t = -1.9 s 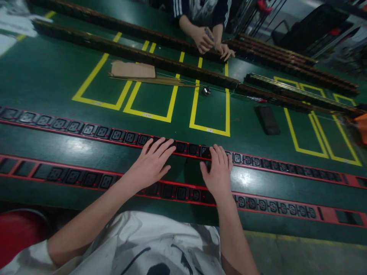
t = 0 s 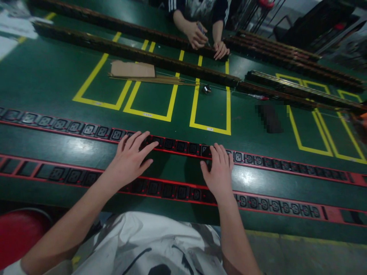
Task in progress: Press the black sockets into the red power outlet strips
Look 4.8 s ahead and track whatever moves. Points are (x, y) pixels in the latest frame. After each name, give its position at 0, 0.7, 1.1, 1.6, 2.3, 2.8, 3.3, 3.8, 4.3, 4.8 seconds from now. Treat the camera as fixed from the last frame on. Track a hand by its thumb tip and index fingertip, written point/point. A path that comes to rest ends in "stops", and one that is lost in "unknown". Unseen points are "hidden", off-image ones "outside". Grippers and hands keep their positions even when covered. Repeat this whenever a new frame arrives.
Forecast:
left hand: (149, 157)/(157, 143) (142, 155)/(148, 143) (141, 155)/(149, 141) (141, 152)/(145, 138) (133, 154)/(137, 137) (128, 154)/(133, 137) (118, 151)/(122, 135) (117, 151)/(120, 134) (114, 149)/(110, 129) (114, 149)/(110, 132)
right hand: (205, 160)/(210, 147) (204, 160)/(210, 146) (175, 148)/(173, 130) (156, 145)/(147, 133) stops

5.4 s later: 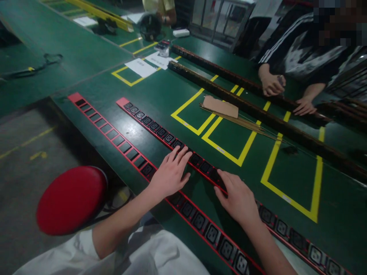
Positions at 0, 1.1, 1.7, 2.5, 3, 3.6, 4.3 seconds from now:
red power outlet strip fully fitted with black sockets: (258, 210) (258, 210) (258, 210) (262, 225) (286, 244) outside outside
left hand: (188, 172)/(193, 154) (178, 160)/(182, 147) (177, 160)/(182, 150) unknown
right hand: (218, 185)/(216, 170) (217, 186)/(216, 171) (216, 186)/(217, 171) (217, 202)/(227, 193) (275, 251)/(284, 237) outside/(322, 255) (290, 259)/(302, 244)

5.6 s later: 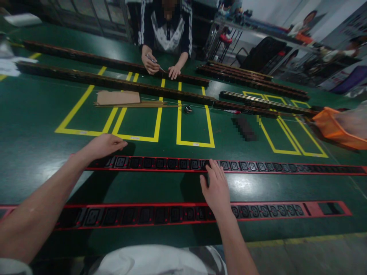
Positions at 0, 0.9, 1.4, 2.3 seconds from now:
right hand: (202, 175)/(204, 166) (200, 176)/(198, 163) (194, 177)/(195, 164) (188, 176)/(186, 161)

